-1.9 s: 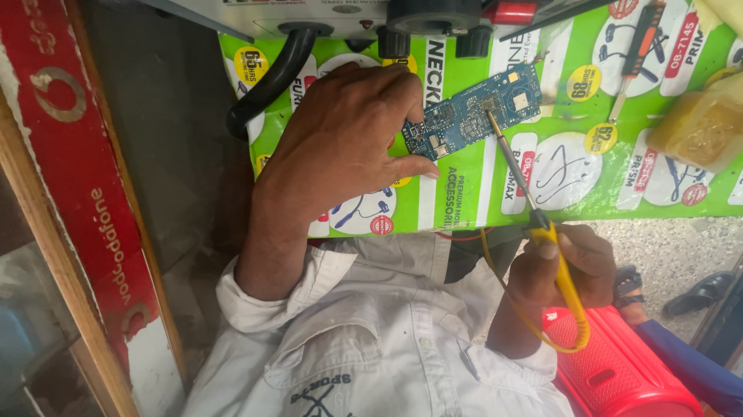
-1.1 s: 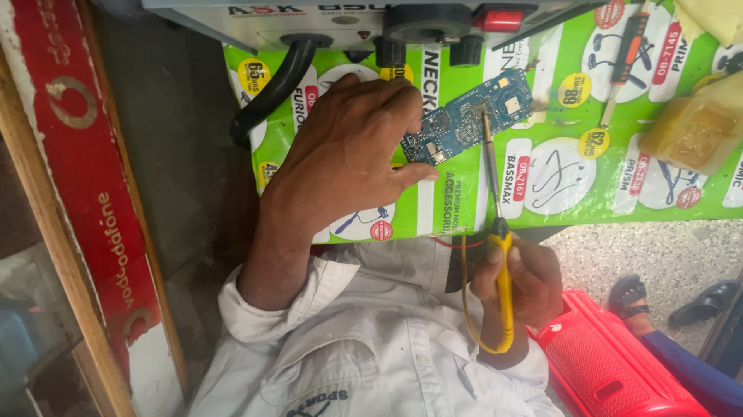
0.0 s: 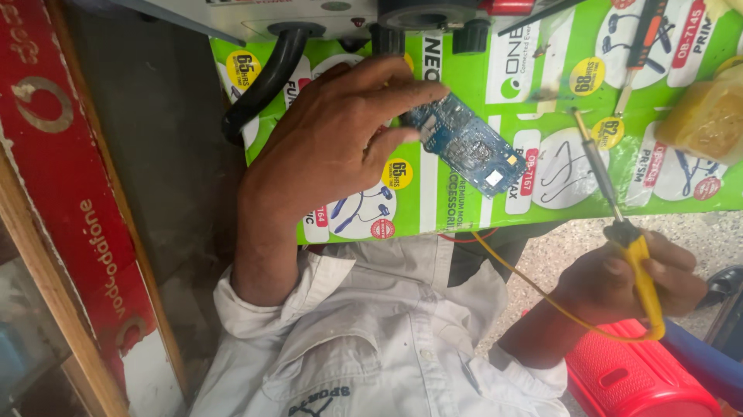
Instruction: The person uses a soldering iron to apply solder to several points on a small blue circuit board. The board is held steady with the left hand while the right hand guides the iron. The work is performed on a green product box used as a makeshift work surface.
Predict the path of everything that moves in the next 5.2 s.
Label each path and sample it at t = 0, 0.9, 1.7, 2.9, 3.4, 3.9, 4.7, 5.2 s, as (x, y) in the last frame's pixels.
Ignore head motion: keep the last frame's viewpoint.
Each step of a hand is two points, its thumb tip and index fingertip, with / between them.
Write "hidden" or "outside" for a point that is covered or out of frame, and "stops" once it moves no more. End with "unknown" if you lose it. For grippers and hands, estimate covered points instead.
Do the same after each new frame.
yellow-handled soldering iron: (633, 246) (602, 250) (595, 262) (573, 281) (571, 275) (534, 280) (554, 281) (554, 281)
left hand: (410, 140)/(435, 95) (426, 155)/(444, 95) (418, 120)/(436, 109) (423, 117)/(433, 112) (419, 121)/(439, 106) (430, 117)/(425, 113) (429, 121)/(418, 122) (422, 124)/(439, 104)
right hand: (616, 261)/(650, 263) (588, 256)/(623, 256) (587, 265)/(617, 273) (560, 284)/(591, 298) (556, 275)/(586, 293) (524, 284)/(544, 303) (546, 288)/(566, 299) (546, 288)/(571, 301)

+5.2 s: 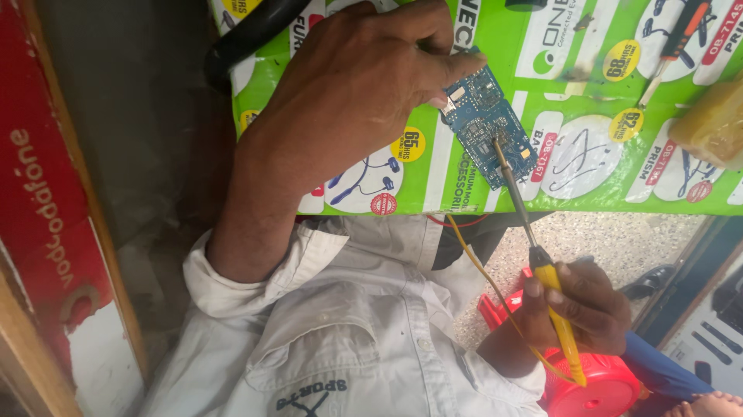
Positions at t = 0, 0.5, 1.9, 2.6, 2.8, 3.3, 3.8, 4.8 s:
left hand: (447, 90)/(468, 69) (447, 97)/(474, 66) (452, 88)/(461, 78) (448, 91)/(471, 66) (445, 85)/(465, 68) (454, 80)/(441, 81) (432, 81)/(459, 70) (431, 82)/(463, 63)
right hand: (536, 277)/(559, 292) (540, 273)/(566, 289) (551, 264)/(572, 283) (545, 273)/(564, 289) (543, 270)/(562, 284) (547, 271)/(568, 282) (544, 269)/(566, 283) (540, 271)/(559, 285)

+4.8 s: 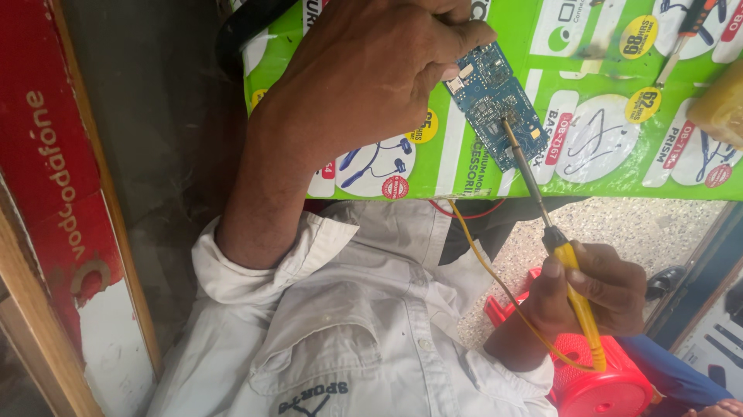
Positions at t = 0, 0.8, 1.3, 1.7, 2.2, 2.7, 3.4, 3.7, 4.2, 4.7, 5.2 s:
small blue circuit board: (493, 102) (494, 103) (495, 103) (496, 104) (494, 103) (492, 103) (491, 103) (491, 104) (489, 110) (488, 111) (481, 116)
yellow-handled soldering iron: (562, 253) (558, 252) (554, 251) (552, 246) (547, 254) (545, 257) (547, 249) (580, 245) (558, 259) stops
left hand: (444, 60)/(477, 38) (455, 57)/(477, 47) (470, 54)/(449, 67) (455, 64)/(480, 43) (466, 60)/(455, 57) (464, 56)/(444, 67) (459, 58)/(452, 64) (449, 63)/(471, 45) (436, 76)/(473, 52) (444, 72)/(476, 46) (430, 74)/(476, 49)
right hand: (554, 259)/(574, 274) (553, 260)/(572, 271) (545, 257)/(564, 270) (540, 254)/(560, 270) (539, 260)/(557, 275) (535, 262)/(552, 277) (536, 256)/(556, 270) (569, 255)/(591, 268) (547, 271)/(571, 279) stops

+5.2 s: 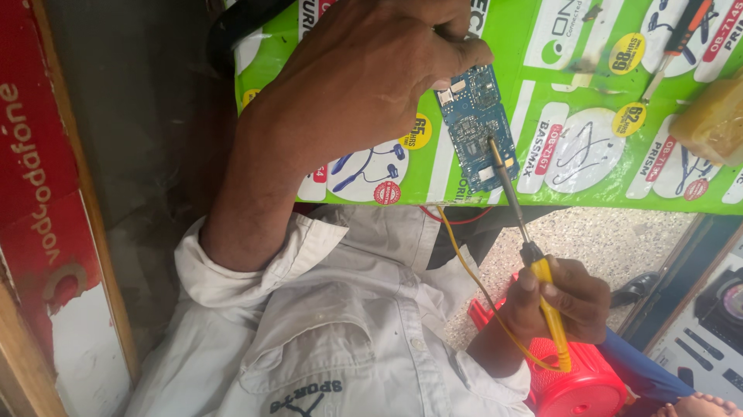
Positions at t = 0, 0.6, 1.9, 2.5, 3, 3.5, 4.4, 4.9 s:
right hand: (531, 275)/(550, 286) (522, 282)/(543, 291) (520, 281)/(540, 291) (518, 279)/(540, 291) (517, 280)/(540, 293) (518, 285)/(542, 294) (522, 285)/(539, 298) (521, 287)/(539, 302)

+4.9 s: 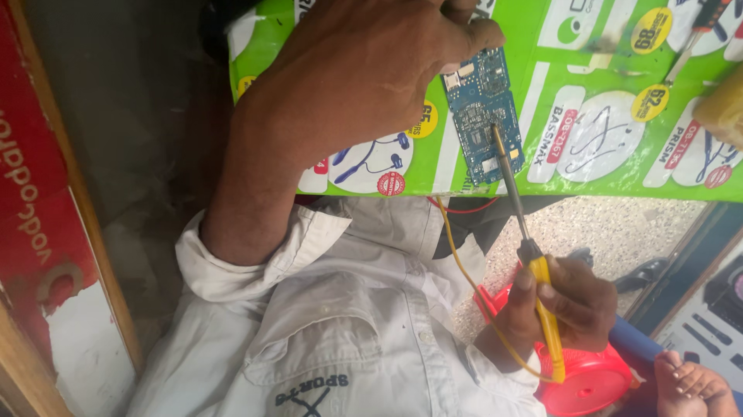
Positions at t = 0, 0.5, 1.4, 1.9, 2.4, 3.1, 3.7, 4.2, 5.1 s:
left hand: (423, 71)/(486, 33) (420, 69)/(486, 29) (425, 70)/(487, 31) (430, 61)/(490, 33) (439, 69)/(487, 39) (431, 71)/(480, 45) (430, 74)/(478, 47) (425, 64)/(480, 47) (435, 76)/(483, 45)

